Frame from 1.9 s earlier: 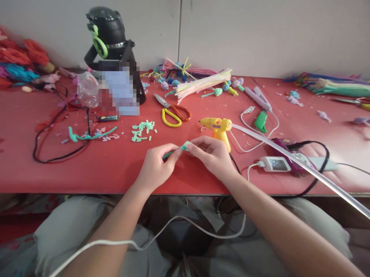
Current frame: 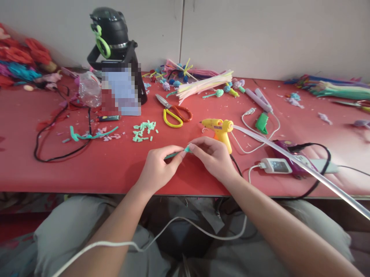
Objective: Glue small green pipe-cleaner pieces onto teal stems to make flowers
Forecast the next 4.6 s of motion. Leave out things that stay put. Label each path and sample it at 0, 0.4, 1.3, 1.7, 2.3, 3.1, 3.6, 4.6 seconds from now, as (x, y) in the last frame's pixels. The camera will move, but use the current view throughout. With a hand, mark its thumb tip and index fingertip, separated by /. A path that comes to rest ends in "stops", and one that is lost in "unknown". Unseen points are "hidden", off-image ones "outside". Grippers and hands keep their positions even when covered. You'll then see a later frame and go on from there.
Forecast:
green pipe-cleaner flower on teal stem: (186, 150) (186, 149) (186, 151) (184, 150) (183, 149) (184, 151) (180, 148) (181, 142)
left hand: (186, 152)/(187, 152) (185, 152)/(187, 150) (185, 153)/(186, 153) (180, 152)/(183, 151) (180, 151)/(180, 153) stops
right hand: (188, 145)/(190, 147) (190, 142)/(190, 145) (188, 151)/(190, 148) (188, 152)/(187, 142) (187, 151)/(186, 141) (192, 158)/(188, 140) (194, 158)/(187, 143) (193, 149)/(191, 146)

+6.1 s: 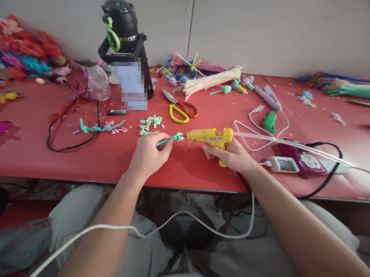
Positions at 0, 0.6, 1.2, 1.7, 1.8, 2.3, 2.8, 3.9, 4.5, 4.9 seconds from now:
green pipe-cleaner flower on teal stem: (174, 138) (174, 138) (171, 136) (141, 131) (141, 131) (143, 130) (142, 126) (189, 135) (193, 134) (195, 137)
yellow hot glue gun: (214, 138) (214, 139) (214, 138) (228, 126) (230, 126) (233, 122) stops
left hand: (172, 140)/(173, 143) (172, 140)/(174, 143) (167, 137)/(169, 139) (141, 131)/(143, 134) (140, 131)/(142, 134) (142, 131)/(144, 134) (140, 127)/(144, 131) (186, 140)/(185, 148) (189, 143)/(187, 152) (191, 145)/(189, 156)
right hand: (203, 145)/(209, 155) (202, 146)/(204, 150) (205, 145)/(205, 148) (217, 137)/(232, 137) (222, 139)/(242, 143) (200, 160)/(213, 165) (164, 127)/(162, 126) (189, 147)/(193, 152) (190, 141)/(193, 149) (192, 144)/(193, 153)

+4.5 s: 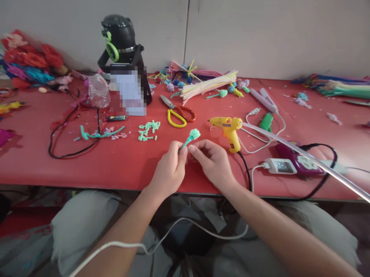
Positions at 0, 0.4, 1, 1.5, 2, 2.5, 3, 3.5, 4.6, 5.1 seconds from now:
green pipe-cleaner flower on teal stem: (190, 138) (192, 142) (190, 140) (195, 146) (195, 146) (196, 146) (195, 149) (194, 150) (194, 151) (192, 149)
small green pipe-cleaner piece: (190, 146) (192, 148) (195, 150) (203, 143) (202, 142) hidden hidden hidden hidden hidden
left hand: (187, 148)/(184, 157) (188, 149)/(186, 160) (187, 149)/(183, 158) (188, 155)/(187, 161) (189, 155)/(187, 161) (190, 155)/(188, 162) (192, 156)/(193, 157) (192, 157)/(193, 160) (192, 158)/(192, 160) (192, 154)/(190, 160)
right hand: (187, 146)/(191, 153) (188, 149)/(190, 157) (197, 151)/(200, 154) (204, 143)/(206, 147) (203, 144)/(204, 147) (206, 143)/(208, 142) (203, 151)/(201, 146) (197, 154)/(197, 149) (198, 152)/(198, 150) (205, 146)/(203, 146)

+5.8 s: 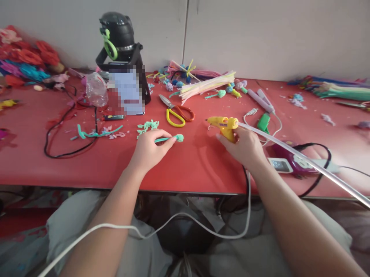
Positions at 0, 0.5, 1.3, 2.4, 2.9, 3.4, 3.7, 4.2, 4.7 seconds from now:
green pipe-cleaner flower on teal stem: (174, 138) (170, 138) (170, 135) (171, 138) (171, 138) (166, 130) (145, 118) (142, 124) (139, 123)
yellow hot glue gun: (225, 125) (212, 135) (208, 143) (204, 144) (204, 144) (203, 144) (218, 129) (221, 127) (221, 127)
left hand: (176, 138)/(173, 142) (175, 137)/(170, 139) (174, 129)/(165, 139) (174, 130)/(164, 140) (173, 129)/(164, 140) (166, 121)/(160, 134) (147, 114)/(143, 126) (145, 119)/(136, 131) (142, 118)/(133, 131)
right hand: (218, 136)/(227, 139) (203, 143)/(206, 146) (198, 149)/(194, 147) (197, 152)/(192, 147) (197, 153)/(192, 149) (197, 154)/(193, 150) (208, 137)/(215, 141) (207, 165)/(224, 172) (155, 138)/(155, 141)

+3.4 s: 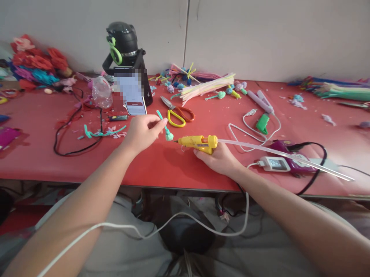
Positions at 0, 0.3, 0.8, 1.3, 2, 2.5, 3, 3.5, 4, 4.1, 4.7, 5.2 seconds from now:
green pipe-cleaner flower on teal stem: (166, 129) (146, 119) (144, 124) (141, 123) (184, 148) (188, 149) (184, 141) (181, 139) stops
yellow hot glue gun: (201, 143) (216, 128) (219, 127) stops
left hand: (166, 121)/(161, 133) (149, 114)/(145, 126) (146, 119)/(139, 131) (143, 118)/(135, 130) (190, 141)/(179, 151) (195, 139)/(183, 150) (190, 132)/(182, 143) (185, 129)/(182, 139) stops
right hand: (195, 152)/(192, 149) (207, 137)/(213, 140) (205, 163)/(222, 170) (156, 138)/(156, 141) (192, 141)/(196, 149) (193, 139)/(197, 147) (194, 134)/(200, 145) (189, 141)/(194, 151) (187, 141)/(194, 152) stops

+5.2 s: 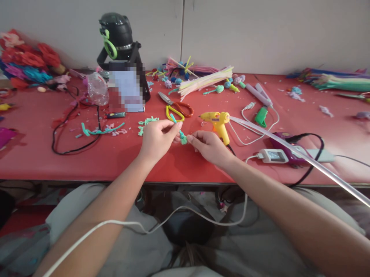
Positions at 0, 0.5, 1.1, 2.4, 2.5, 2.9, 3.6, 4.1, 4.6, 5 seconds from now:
green pipe-cleaner flower on teal stem: (180, 133) (182, 130) (184, 134) (175, 129) (175, 129) (167, 126) (168, 127) (168, 127) (162, 122) (143, 117)
yellow hot glue gun: (218, 120) (218, 120) (218, 120) (217, 121) (216, 119) (201, 127) (199, 129) (199, 129) (203, 127) (220, 122)
left hand: (185, 123)/(182, 134) (185, 120)/(182, 130) (190, 130)/(182, 139) (178, 125)/(171, 134) (177, 126)/(170, 134) (169, 122)/(162, 130) (170, 123)/(163, 131) (170, 122)/(162, 131) (163, 119)/(156, 127) (145, 116)/(139, 123)
right hand: (185, 135)/(195, 147) (189, 132)/(191, 136) (189, 137)/(189, 138) (209, 129)/(221, 133) (207, 125)/(215, 131) (194, 132)/(198, 144) (191, 135)/(200, 147) (192, 135)/(201, 145) (196, 133)/(200, 140) (210, 132)/(228, 138)

